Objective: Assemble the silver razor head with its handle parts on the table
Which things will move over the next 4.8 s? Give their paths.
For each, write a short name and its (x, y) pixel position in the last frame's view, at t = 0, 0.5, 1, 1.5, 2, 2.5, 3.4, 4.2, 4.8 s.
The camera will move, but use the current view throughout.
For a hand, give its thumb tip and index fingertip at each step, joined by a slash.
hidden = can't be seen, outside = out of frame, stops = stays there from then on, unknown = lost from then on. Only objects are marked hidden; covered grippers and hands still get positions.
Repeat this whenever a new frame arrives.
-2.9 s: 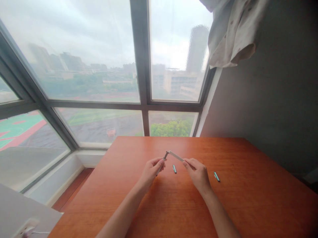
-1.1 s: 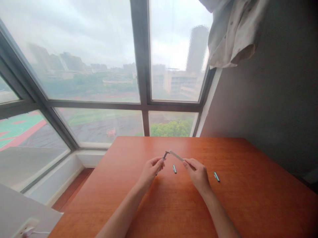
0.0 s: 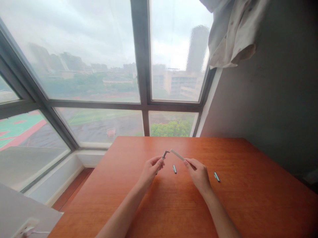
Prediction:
right hand: (186, 162)/(182, 161) (184, 163)/(181, 169) (184, 163)/(181, 167) (186, 161)/(182, 163) stops

